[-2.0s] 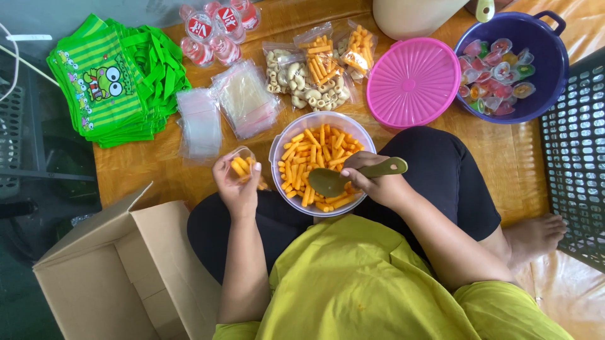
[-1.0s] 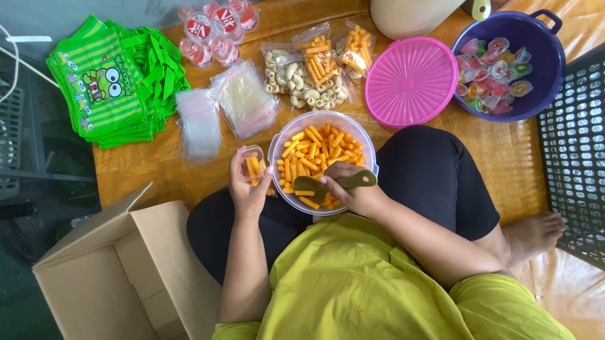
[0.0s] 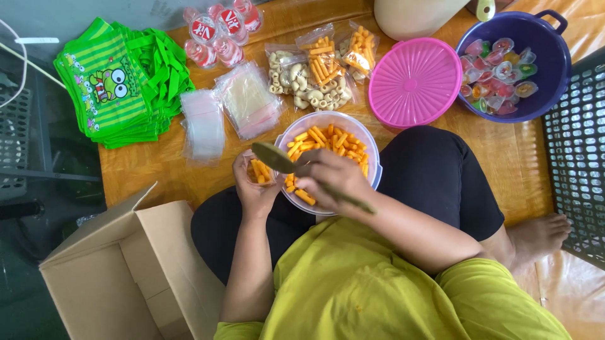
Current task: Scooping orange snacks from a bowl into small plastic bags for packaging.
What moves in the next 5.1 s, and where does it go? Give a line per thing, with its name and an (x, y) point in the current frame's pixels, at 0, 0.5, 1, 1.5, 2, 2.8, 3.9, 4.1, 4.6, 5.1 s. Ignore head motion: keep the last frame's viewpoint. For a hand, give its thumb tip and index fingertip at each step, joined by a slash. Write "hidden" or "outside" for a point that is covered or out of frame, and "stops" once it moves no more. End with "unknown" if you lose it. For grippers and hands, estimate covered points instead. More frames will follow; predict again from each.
olive green plastic spoon: (304, 176) (324, 187) (346, 162) (303, 172) (340, 160) (338, 160) (332, 156) (301, 172) (344, 154) (339, 160)
left hand: (287, 172)/(248, 150) (280, 171)/(241, 151) (280, 170)/(242, 151) (288, 174)/(250, 150) (280, 170)/(243, 150) (280, 170)/(245, 150) (289, 174)/(253, 151) (291, 176)/(257, 152) (267, 163)/(265, 159) (264, 165)/(249, 163)
right hand: (300, 179)/(295, 179) (310, 183)/(316, 187) (346, 142)/(339, 156) (288, 170)/(288, 170) (327, 158)/(331, 156) (327, 153)/(330, 156) (326, 141)/(323, 157) (286, 176)/(285, 171) (333, 146)/(340, 152) (336, 140)/(335, 153)

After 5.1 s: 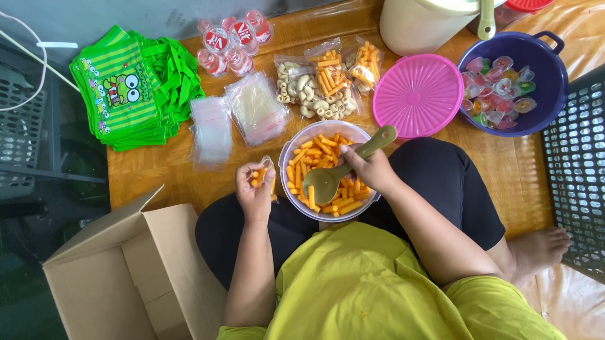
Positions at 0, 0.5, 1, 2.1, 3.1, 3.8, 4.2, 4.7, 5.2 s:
olive green plastic spoon: (345, 168) (315, 172) (319, 173) (343, 166) (298, 187) (321, 171) (329, 164) (345, 151) (304, 177)
left hand: (272, 170)/(258, 168) (294, 181)/(261, 160) (296, 179)/(264, 158) (290, 178)/(253, 155) (290, 179)/(267, 157) (280, 176)/(258, 162) (265, 167)/(267, 165) (297, 181)/(256, 157) (294, 178)/(251, 158)
right hand: (343, 148)/(341, 161) (303, 169)/(301, 170) (311, 176)/(306, 173) (343, 149)/(338, 160) (283, 195)/(285, 192) (313, 161)/(320, 169) (324, 150)/(324, 160) (345, 132)/(340, 145) (293, 179)/(289, 175)

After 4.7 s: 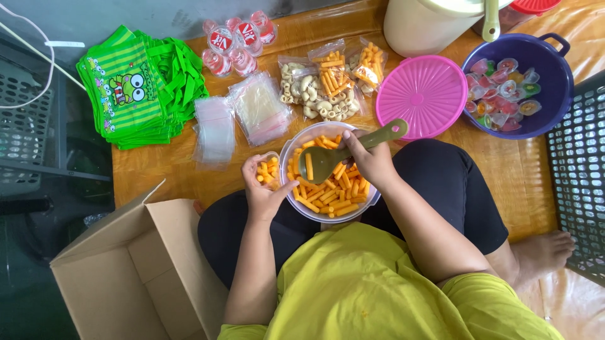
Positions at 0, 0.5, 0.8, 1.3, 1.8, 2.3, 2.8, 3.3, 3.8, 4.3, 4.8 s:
olive green plastic spoon: (347, 151) (305, 177) (340, 152) (343, 149) (343, 150) (298, 175) (293, 175) (301, 175) (329, 159) (324, 163) (340, 150)
left hand: (299, 181)/(258, 156) (296, 177)/(254, 157) (285, 171)/(255, 155) (288, 173)/(257, 155) (291, 174)/(256, 153) (291, 174)/(256, 154) (289, 173)/(262, 156) (289, 174)/(259, 156) (270, 167)/(269, 165) (265, 168)/(250, 156) (288, 176)/(253, 154)
right hand: (347, 132)/(342, 145) (295, 178)/(291, 174) (329, 142)/(334, 147) (342, 134)/(336, 147) (346, 131)/(338, 143) (290, 176)/(286, 173) (284, 178)/(280, 175) (295, 181)/(290, 177) (320, 153)/(324, 155) (320, 151)/(320, 161) (332, 137)/(327, 145)

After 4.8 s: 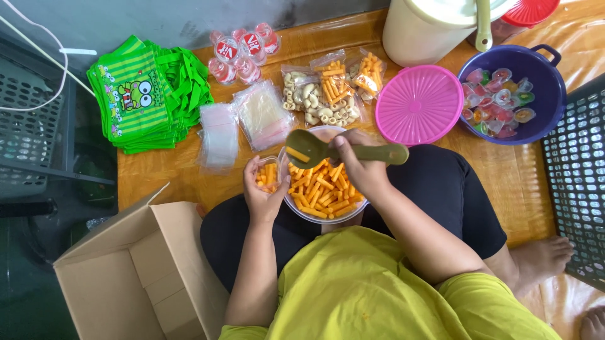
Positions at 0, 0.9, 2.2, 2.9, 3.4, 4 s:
olive green plastic spoon: (340, 152) (290, 184) (318, 177) (347, 165) (347, 171) (352, 153)
small clear bag of orange snacks: (268, 176) (267, 181) (261, 172) (250, 173) (249, 171) (254, 172)
left hand: (290, 179)/(256, 158) (292, 183)/(266, 165) (266, 180)/(241, 166) (263, 168)/(233, 160) (266, 170)/(237, 161) (274, 173)/(247, 163)
right hand: (332, 140)/(328, 147) (281, 185)/(282, 184) (308, 170)/(311, 177) (334, 161)/(335, 163) (338, 166)/(339, 167) (352, 138)/(348, 147)

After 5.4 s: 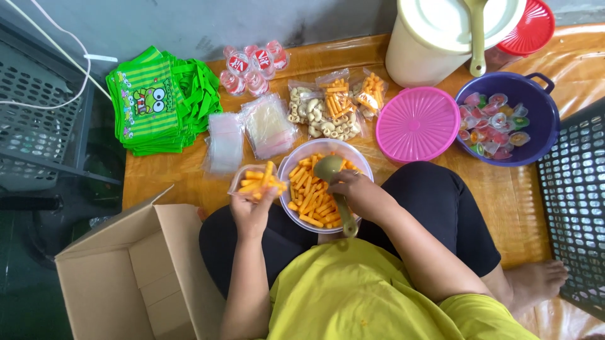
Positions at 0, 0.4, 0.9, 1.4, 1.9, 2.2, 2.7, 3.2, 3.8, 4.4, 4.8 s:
small clear bag of orange snacks: (258, 182) (318, 189) (327, 187) (330, 194) (328, 194) (333, 202) (331, 211) (322, 210) (317, 210) (313, 214) (309, 213)
left hand: (279, 185)/(254, 169) (302, 195)/(315, 165) (335, 205)/(322, 179) (335, 206)/(319, 181) (323, 208)/(317, 184) (352, 238)/(343, 195) (335, 220)/(325, 181) (324, 215)/(316, 178) (326, 217)/(317, 184) (318, 205)/(313, 193) (311, 199)/(306, 195)
right hand: (340, 193)/(328, 191) (326, 195)/(324, 165) (338, 189)/(339, 167) (343, 194)/(343, 173) (343, 194)/(344, 176) (343, 191)/(345, 169) (337, 207)/(335, 189) (333, 208)/(329, 191) (326, 202)/(324, 197) (327, 198)/(325, 183) (323, 197)/(323, 192)

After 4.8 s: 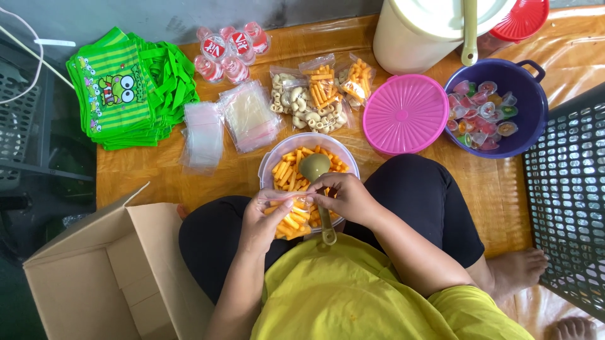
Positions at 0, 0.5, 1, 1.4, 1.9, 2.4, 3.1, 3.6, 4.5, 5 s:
small clear bag of orange snacks: (294, 215) (292, 214) (296, 216) (297, 217) (297, 218) (301, 219) (303, 222) (308, 232) (331, 85) (356, 85)
left hand: (295, 201)/(291, 196) (284, 199)/(287, 193) (291, 198)/(294, 193) (296, 200)/(300, 197) (295, 199)/(296, 197) (295, 200)/(296, 199) (292, 200)/(291, 204) (296, 218)/(304, 219) (256, 188)/(260, 181) (235, 139)/(231, 139)
right hand: (308, 199)/(308, 193) (310, 195)/(309, 192) (307, 200)/(306, 196) (303, 202)/(303, 199) (305, 201)/(305, 198) (302, 200)/(304, 198) (300, 199)/(301, 198) (323, 220)/(330, 212) (342, 105)/(351, 82) (415, 201)/(412, 177)

